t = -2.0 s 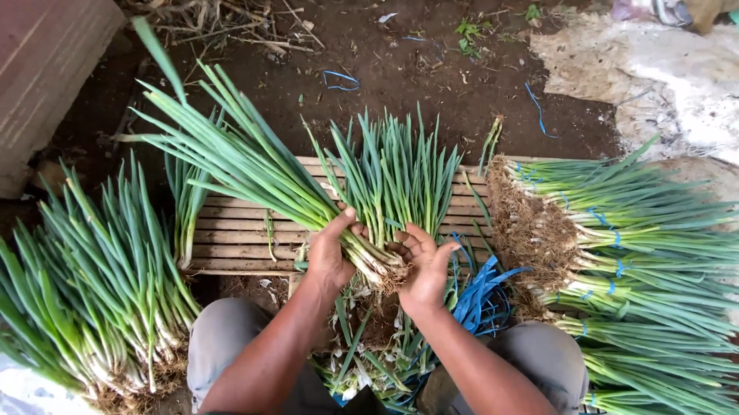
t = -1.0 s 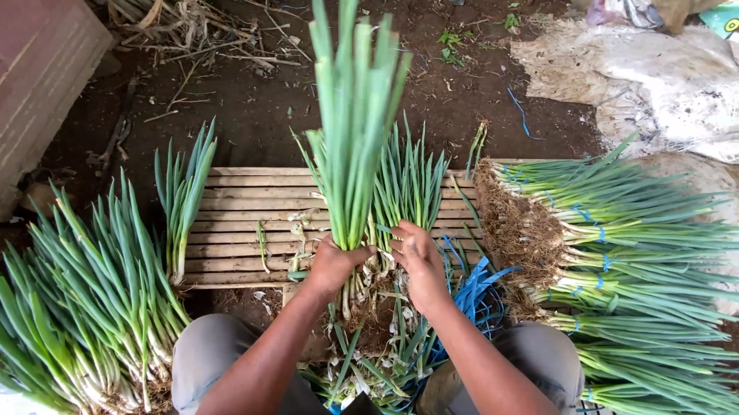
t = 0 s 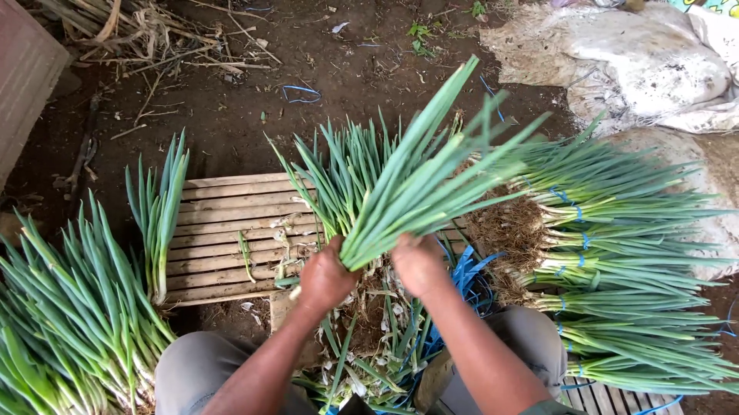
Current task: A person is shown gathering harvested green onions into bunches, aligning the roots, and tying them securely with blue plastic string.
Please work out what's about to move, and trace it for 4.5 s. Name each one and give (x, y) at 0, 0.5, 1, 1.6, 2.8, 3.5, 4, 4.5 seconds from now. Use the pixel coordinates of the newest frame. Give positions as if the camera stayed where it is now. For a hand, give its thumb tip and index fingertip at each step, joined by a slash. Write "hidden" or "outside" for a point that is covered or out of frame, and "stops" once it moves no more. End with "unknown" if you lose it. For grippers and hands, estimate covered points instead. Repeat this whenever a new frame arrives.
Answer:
bunch of green onions: (393, 207) (374, 239) (370, 267) (334, 216) (261, 200) (291, 205) (277, 200) (294, 199)
blue plastic string: hidden hidden hidden hidden (436, 247) (366, 243) (363, 254) (351, 253)
left hand: (353, 277)/(348, 249) (307, 283)/(308, 255) (319, 270)/(329, 268) (309, 271)/(298, 247) (311, 236)/(307, 237) (343, 261)/(340, 253) (339, 237)/(307, 245) (345, 246)/(334, 244)
right hand: (394, 233)/(395, 205) (528, 197)/(525, 191) (410, 251)/(401, 244) (494, 215)/(481, 217) (439, 272)/(441, 272) (391, 249)/(386, 252) (391, 253)/(387, 256) (354, 265)/(356, 261)

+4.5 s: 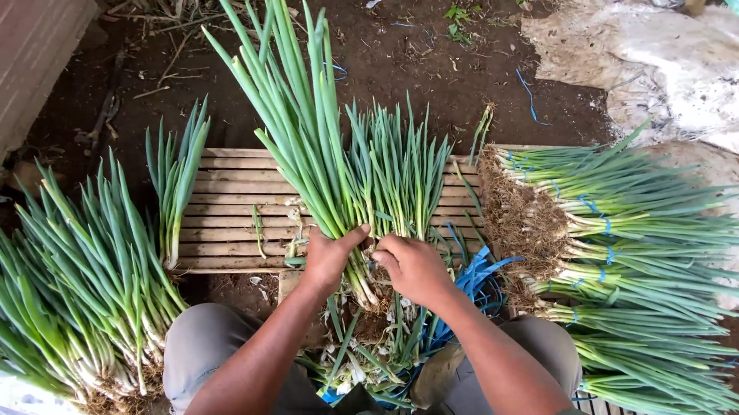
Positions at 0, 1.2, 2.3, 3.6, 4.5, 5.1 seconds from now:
bunch of green onions: (319, 179) (334, 179) (317, 179) (292, 198) (324, 190) (343, 189)
blue plastic string: (372, 241) (377, 244) (368, 245) (355, 255) (360, 269) (368, 271)
left hand: (366, 233)/(354, 229) (365, 241)/(360, 230) (361, 217)/(350, 215) (333, 212)/(355, 225) (365, 226)/(332, 241) (385, 228)/(364, 236)
right hand: (374, 254)/(376, 250) (385, 253)/(381, 255) (375, 249)/(374, 248) (362, 267)/(373, 261) (384, 265)/(372, 263) (368, 278)/(377, 262)

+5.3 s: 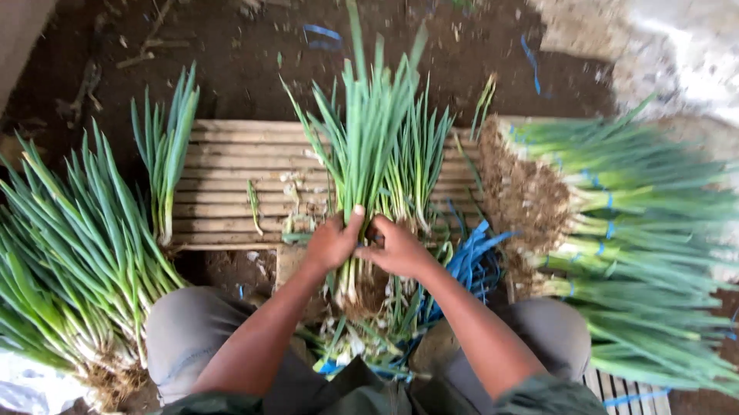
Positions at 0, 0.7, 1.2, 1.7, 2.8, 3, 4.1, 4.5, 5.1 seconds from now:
bunch of green onions: (361, 173) (371, 212) (372, 210) (370, 207) (385, 219) (386, 217) (373, 204) (360, 201) (357, 187)
blue plastic string: (360, 246) (365, 265) (369, 262) (367, 260) (374, 270) (374, 269) (373, 247) (366, 244) (370, 231)
left hand: (368, 207)/(353, 225) (360, 260)/(349, 264) (362, 257)/(348, 262) (364, 257)/(348, 261) (361, 272)/(360, 272) (365, 262)/(362, 265) (368, 244)/(363, 237) (347, 236)/(352, 240) (367, 228)/(367, 231)
right hand: (355, 253)/(366, 239) (376, 266)/(372, 264) (379, 266)/(381, 275) (379, 264)/(379, 270) (386, 272)/(388, 272) (386, 271)/(388, 272) (376, 255)/(378, 253) (372, 252)/(375, 254) (374, 243)/(376, 244)

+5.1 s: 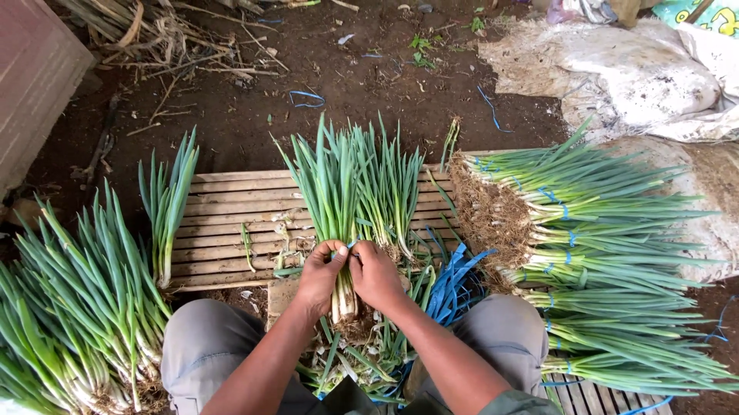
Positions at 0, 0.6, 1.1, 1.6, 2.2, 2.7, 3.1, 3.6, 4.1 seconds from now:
bunch of green onions: (335, 207) (336, 185) (341, 185) (337, 185) (340, 184) (345, 182) (343, 180) (342, 189) (346, 210)
blue plastic string: (349, 246) (350, 228) (358, 219) (354, 229) (354, 233) (354, 231) (357, 225) (351, 224) (353, 237)
left hand: (346, 243)/(346, 246) (353, 228)/(354, 228) (352, 227)/(357, 228) (350, 229)/(353, 231) (348, 230)/(351, 226) (361, 237)/(360, 230) (346, 226)/(352, 225) (333, 223)/(339, 223) (334, 242)/(338, 245)
right hand: (353, 256)/(355, 257) (347, 236)/(346, 236) (361, 224)/(367, 219) (356, 234)/(351, 222) (362, 236)/(355, 238) (368, 233)/(364, 229) (367, 228)/(363, 225) (370, 227)/(366, 227) (378, 237)/(373, 237)

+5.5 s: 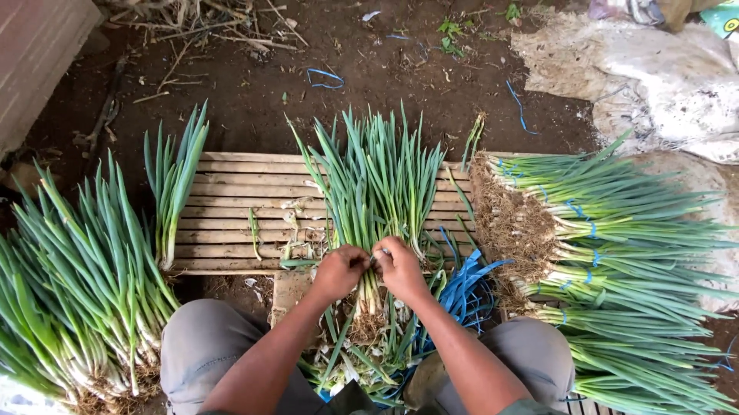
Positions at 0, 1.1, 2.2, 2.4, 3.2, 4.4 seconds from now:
bunch of green onions: (357, 217) (372, 215) (362, 210) (362, 211) (359, 200) (330, 189)
blue plastic string: (372, 257) (364, 236) (362, 240) (364, 241) (365, 234) (354, 256)
left hand: (367, 266)/(370, 263) (364, 246)/(361, 248) (360, 248)/(361, 248) (360, 246)/(361, 248) (353, 234)/(353, 239) (338, 218)/(338, 210)
right hand: (376, 251)/(375, 250) (371, 246)/(370, 251) (369, 247)/(366, 243) (370, 244)/(367, 241) (377, 239)/(376, 237) (353, 268)/(349, 245)

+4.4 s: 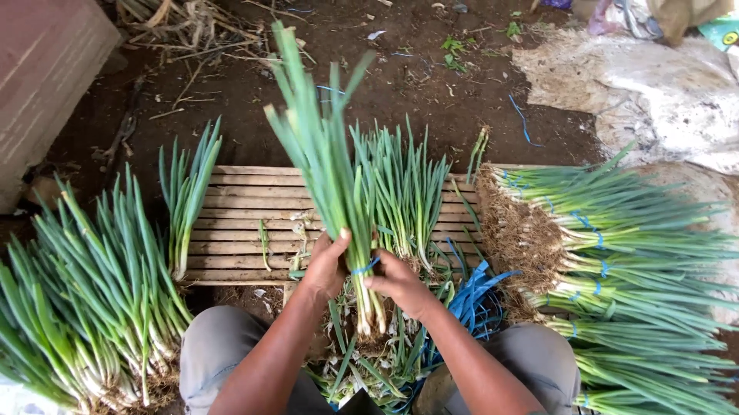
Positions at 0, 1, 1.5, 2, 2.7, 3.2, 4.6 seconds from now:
bunch of green onions: (341, 202) (395, 217) (389, 230) (373, 237) (385, 245) (364, 241) (350, 220)
left hand: (348, 230)/(348, 222) (387, 284)/(376, 247) (349, 279)/(346, 237) (333, 266)/(333, 237) (332, 269)/(337, 243) (317, 266)/(323, 240) (336, 270)/(329, 236)
right hand: (363, 279)/(359, 257) (392, 265)/(405, 216) (511, 219)/(510, 194) (572, 228)/(576, 216) (466, 247)/(465, 249) (497, 227)/(495, 213) (541, 244)/(561, 218)

